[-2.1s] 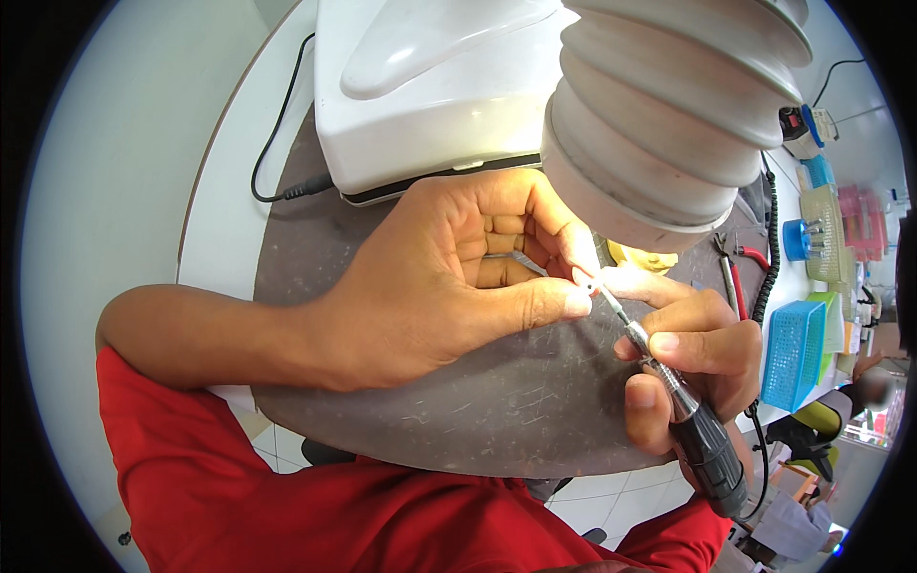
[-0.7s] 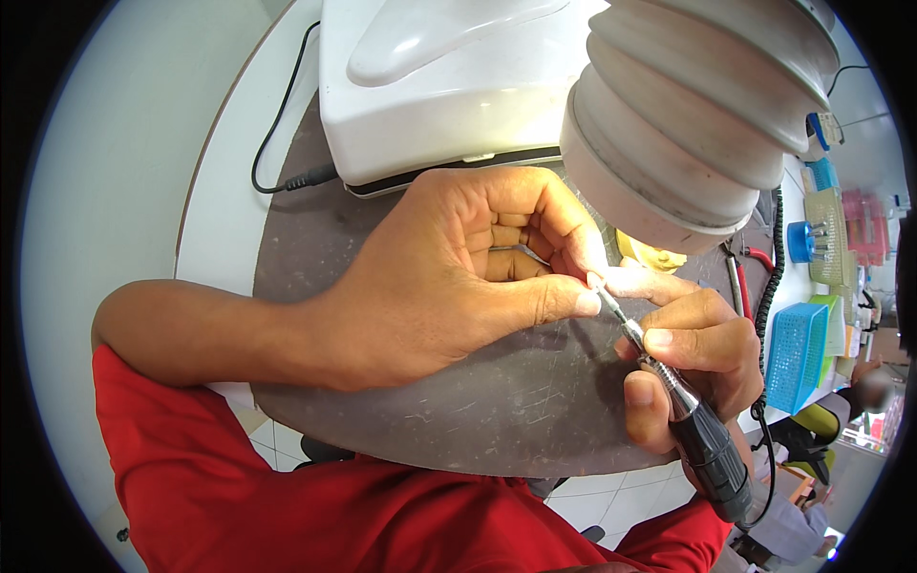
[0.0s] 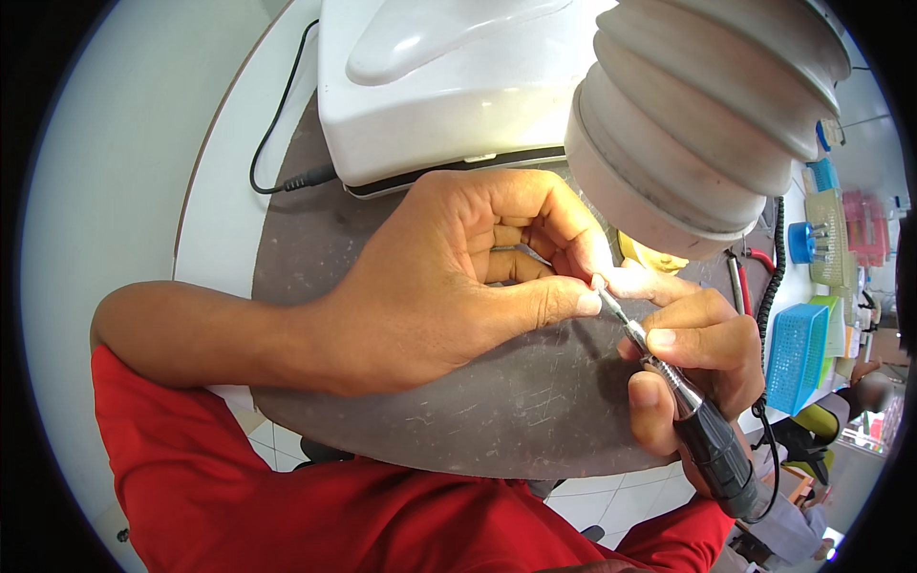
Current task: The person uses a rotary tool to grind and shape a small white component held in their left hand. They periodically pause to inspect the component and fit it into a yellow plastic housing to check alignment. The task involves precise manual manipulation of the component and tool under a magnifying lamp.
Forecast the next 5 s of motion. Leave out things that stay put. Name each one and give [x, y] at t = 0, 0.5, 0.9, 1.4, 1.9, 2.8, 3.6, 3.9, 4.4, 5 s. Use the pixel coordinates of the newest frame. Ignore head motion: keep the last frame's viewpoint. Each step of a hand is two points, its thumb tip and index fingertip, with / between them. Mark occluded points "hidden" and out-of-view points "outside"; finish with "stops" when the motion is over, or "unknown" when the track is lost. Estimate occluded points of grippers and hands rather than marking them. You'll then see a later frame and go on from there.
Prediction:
black and silver rotary tool: [698, 420] [703, 422] [721, 425] [693, 426] [692, 425] [694, 424] [694, 421] [701, 420] [698, 420] [691, 418]
left hand: [573, 303]/[598, 232] [573, 306]/[599, 233] [577, 308]/[605, 237] [587, 317]/[608, 239] [584, 316]/[606, 239] [579, 315]/[605, 256] [581, 312]/[603, 255] [576, 309]/[599, 257] [574, 305]/[602, 238] [570, 305]/[600, 243]
right hand: [631, 397]/[667, 340] [636, 403]/[674, 341] [652, 406]/[690, 343] [620, 388]/[676, 340] [629, 395]/[666, 341] [632, 397]/[666, 341] [632, 395]/[665, 338] [640, 400]/[674, 341] [629, 389]/[673, 340] [617, 379]/[659, 342]

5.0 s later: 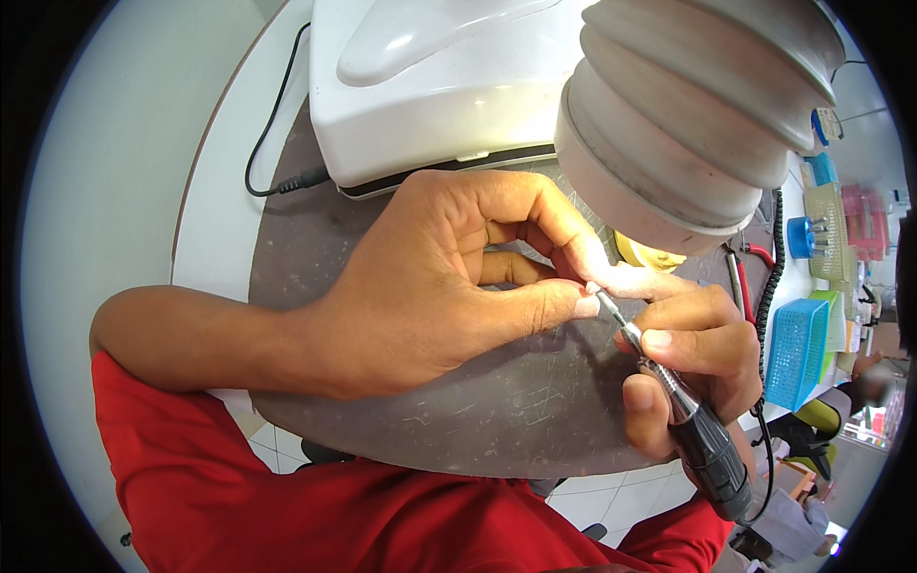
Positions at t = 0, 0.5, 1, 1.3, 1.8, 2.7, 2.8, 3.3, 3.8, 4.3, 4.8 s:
black and silver rotary tool: [691, 420] [701, 421] [703, 420] [697, 422] [700, 423] [700, 419] [706, 421] [704, 418] [706, 419] [712, 422] [695, 419]
small white dental crown component: [592, 286] [588, 285] [600, 283] [605, 287] [600, 287] [600, 284] [608, 286] [603, 285] [608, 285] [615, 289] [603, 272]
left hand: [566, 305]/[596, 242] [563, 304]/[595, 239] [572, 308]/[598, 233] [572, 315]/[599, 242] [582, 316]/[600, 257] [580, 313]/[597, 267] [584, 313]/[600, 267] [586, 312]/[601, 265] [575, 317]/[600, 257] [580, 320]/[603, 262] [586, 306]/[597, 245]
right hand: [615, 381]/[657, 343] [639, 405]/[673, 341] [639, 404]/[675, 340] [632, 401]/[667, 341] [631, 403]/[670, 342] [630, 399]/[669, 340] [634, 403]/[673, 342] [631, 398]/[672, 338] [638, 405]/[675, 343] [637, 390]/[677, 340] [619, 379]/[664, 337]

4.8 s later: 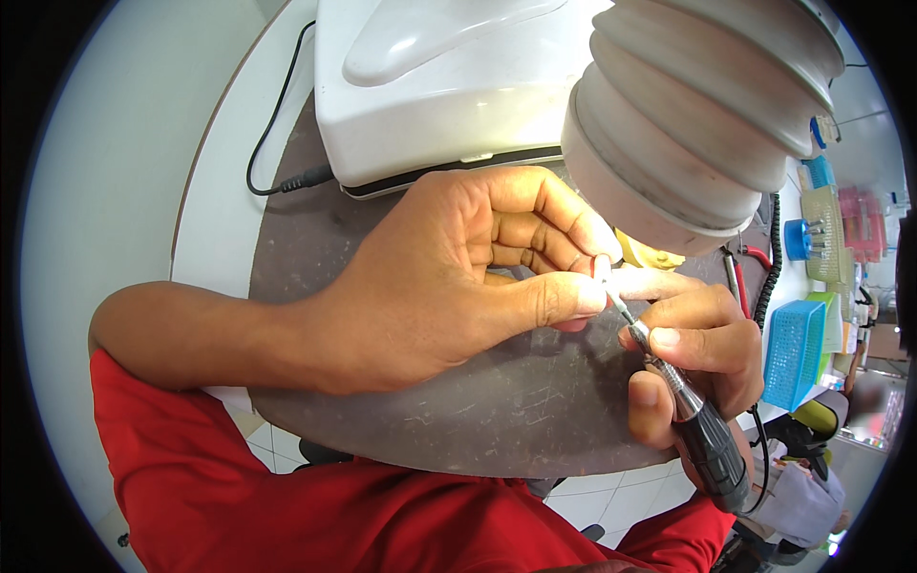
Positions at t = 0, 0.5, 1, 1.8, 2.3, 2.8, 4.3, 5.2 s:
small white dental crown component: [602, 272] [606, 273] [602, 274] [600, 273] [585, 291] [580, 297] [584, 294] [594, 287]
left hand: [585, 306]/[595, 246] [593, 308]/[597, 247] [583, 311]/[595, 245] [569, 311]/[596, 233] [562, 315]/[581, 235] [561, 317]/[576, 257] [563, 313]/[580, 255] [562, 311]/[582, 238]
right hand: [618, 377]/[662, 335] [620, 374]/[663, 332] [624, 379]/[666, 335] [644, 400]/[681, 339] [631, 400]/[663, 346] [625, 404]/[651, 348] [628, 406]/[656, 346] [630, 397]/[663, 339]

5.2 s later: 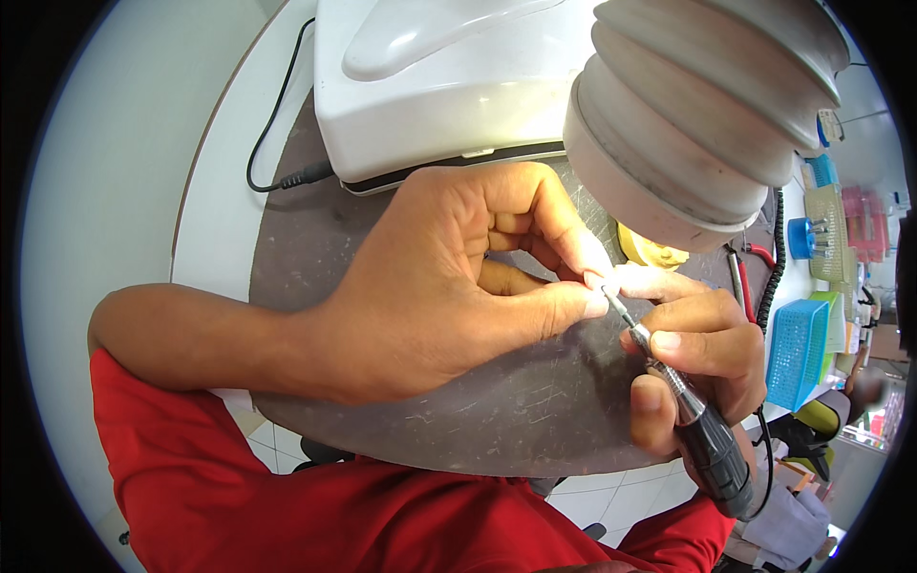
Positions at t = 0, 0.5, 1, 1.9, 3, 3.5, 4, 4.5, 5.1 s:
black and silver rotary tool: [696, 418] [696, 421] [700, 422] [691, 417] [672, 418] [674, 413] [676, 410] [674, 412] [670, 439]
small white dental crown component: [599, 285] [595, 283] [592, 285] [607, 269] [604, 259] [602, 256] [603, 255] [600, 255] [604, 266]
left hand: [566, 309]/[587, 236] [569, 302]/[594, 231] [565, 302]/[590, 231] [589, 287]/[596, 221] [593, 275]/[600, 232] [592, 271]/[599, 245] [595, 272]/[601, 236] stops
right hand: [634, 396]/[668, 338] [632, 400]/[665, 340] [637, 401]/[670, 343] [617, 372]/[673, 331] [616, 368]/[658, 320] [616, 366]/[655, 318] [603, 355]/[654, 317] [610, 354]/[657, 313] [603, 400]/[655, 355]

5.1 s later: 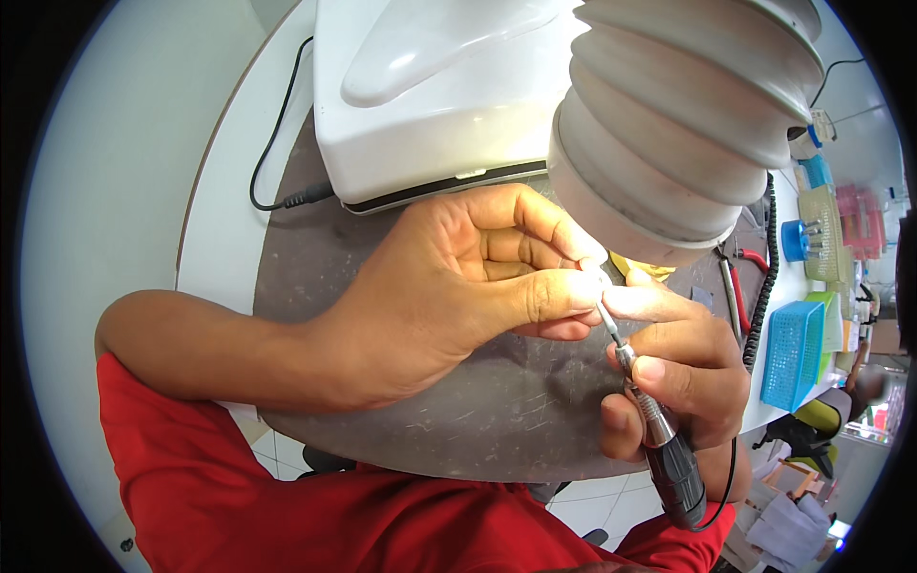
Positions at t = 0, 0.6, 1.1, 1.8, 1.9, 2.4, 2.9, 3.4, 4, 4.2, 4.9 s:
black and silver rotary tool: [661, 438] [666, 413] [666, 414] [675, 415] [667, 416] [662, 419] [664, 413] [663, 414] [688, 406] [705, 382] [698, 377]
small white dental crown component: [596, 276] [593, 268] [594, 269] [594, 271] [594, 269] [592, 270] [592, 269] [593, 272] [599, 280] [603, 290] [599, 295]
left hand: [584, 289]/[591, 246] [580, 281]/[590, 245] [580, 283]/[586, 228] [578, 286]/[586, 231] [579, 286]/[587, 231] [576, 285]/[584, 226] [577, 282]/[586, 231] [578, 282]/[585, 229] [578, 290]/[588, 234] [584, 295]/[593, 241] [595, 312]/[603, 266]
right hand: [597, 403]/[643, 359] [616, 360]/[653, 316] [608, 362]/[644, 318] [607, 370]/[652, 325] [605, 367]/[653, 325] [607, 373]/[641, 323] [611, 365]/[646, 319] [607, 365]/[645, 315] [624, 360]/[668, 313] [624, 330]/[672, 294] [604, 321]/[667, 289]

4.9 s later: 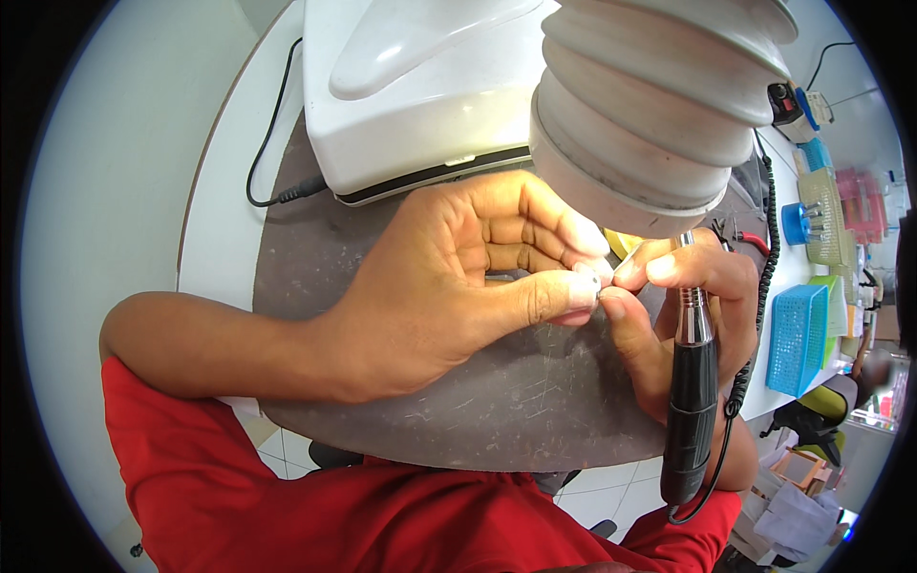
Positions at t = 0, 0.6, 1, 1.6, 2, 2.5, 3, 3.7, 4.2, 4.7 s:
black and silver rotary tool: [695, 358] [691, 358] [689, 363] [691, 364] [690, 362] [702, 400] [679, 398] [680, 396] [675, 397] [683, 395]
small white dental crown component: [590, 276] [593, 280] [589, 293] [595, 305] [596, 301] [590, 277] [588, 270] [583, 266] stops
left hand: [585, 294]/[594, 248] [581, 286]/[590, 226] [584, 293]/[582, 215] [579, 309]/[593, 260] [573, 319]/[580, 299] [569, 295]/[579, 262] [569, 294]/[586, 262] [569, 292]/[582, 246] [573, 286]/[587, 249] [577, 283]/[587, 236]
right hand: [598, 304]/[659, 269] [601, 301]/[664, 266] [610, 294]/[648, 271] [614, 301]/[652, 285] [605, 303]/[650, 273] [631, 348]/[652, 299] [618, 363]/[665, 320] stops

